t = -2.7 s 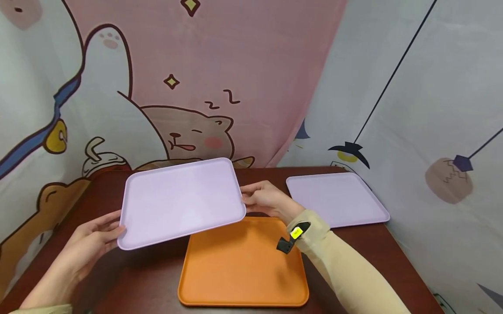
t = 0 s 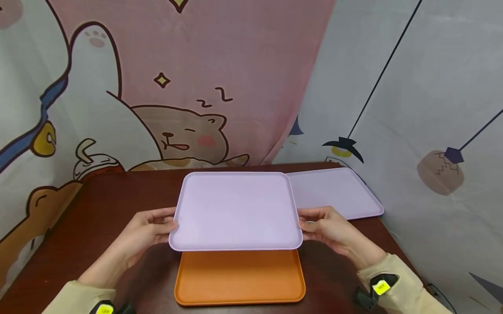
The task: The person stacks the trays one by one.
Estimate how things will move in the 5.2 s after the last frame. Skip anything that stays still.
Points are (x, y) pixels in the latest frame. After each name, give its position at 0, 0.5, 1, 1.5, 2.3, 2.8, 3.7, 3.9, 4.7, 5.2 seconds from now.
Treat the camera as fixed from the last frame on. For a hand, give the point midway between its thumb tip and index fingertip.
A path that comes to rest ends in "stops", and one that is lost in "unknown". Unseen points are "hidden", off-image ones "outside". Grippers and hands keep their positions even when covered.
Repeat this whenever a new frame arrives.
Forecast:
lavender rectangular tray: (237, 210) (237, 220) (238, 226) (238, 230) (238, 242) (237, 247) (240, 255) stops
left hand: (184, 217) (183, 226) (185, 232) (185, 236) (184, 248) (183, 254) (187, 263) (187, 263) (187, 264) (186, 258)
right hand: (300, 220) (300, 230) (302, 236) (303, 240) (303, 252) (303, 258) (305, 267) stops

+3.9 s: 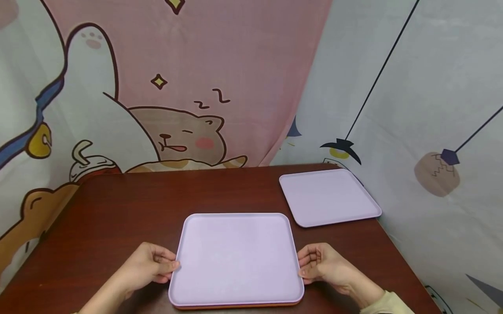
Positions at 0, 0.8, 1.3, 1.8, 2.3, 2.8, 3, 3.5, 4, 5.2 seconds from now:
lavender rectangular tray: (237, 258) (235, 255) (236, 251) (266, 260) stops
left hand: (183, 266) (183, 266) (183, 260) (205, 221) (259, 200) (288, 201) (293, 203) (292, 204) (287, 202) (284, 194)
right hand: (303, 269) (303, 269) (304, 266) (336, 227) (358, 212) (361, 212) (360, 212) (377, 209) (379, 209) (382, 211)

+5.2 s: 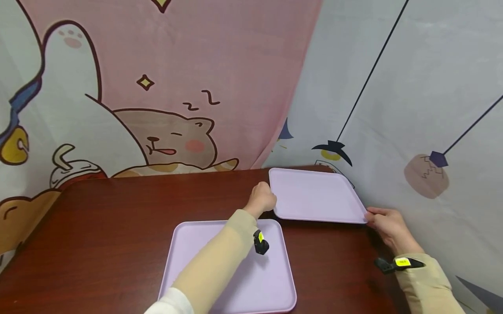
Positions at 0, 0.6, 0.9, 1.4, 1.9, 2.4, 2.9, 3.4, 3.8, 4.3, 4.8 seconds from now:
lavender rectangular tray: (316, 195) (318, 198) (313, 200) (306, 198) (294, 205) (283, 209) (274, 212) (265, 212) (256, 215) (246, 219) (238, 224)
left hand: (276, 197) (269, 198) (265, 192) (258, 193) (247, 193) (235, 198) (224, 200) (214, 203) (204, 207) (193, 214) (185, 218)
right hand: (373, 213) (366, 207) (365, 206) (360, 206) (349, 209) (338, 211) (331, 212) (323, 211) (313, 212) (304, 215) (299, 219)

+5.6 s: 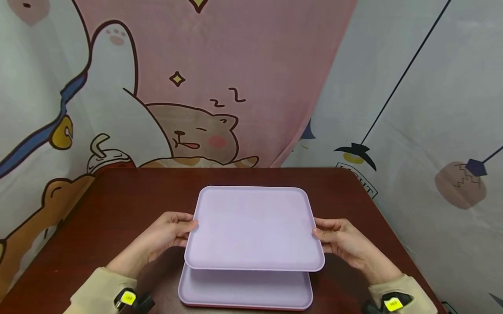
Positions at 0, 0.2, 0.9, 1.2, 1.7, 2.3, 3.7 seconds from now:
lavender rectangular tray: (254, 228) (254, 229) (253, 237) (251, 243) (250, 248) (248, 253) (247, 257)
left hand: (204, 222) (204, 224) (202, 234) (201, 239) (199, 246) (198, 253) (196, 258)
right hand: (314, 227) (314, 228) (315, 238) (314, 244) (313, 247) (310, 252) (310, 261)

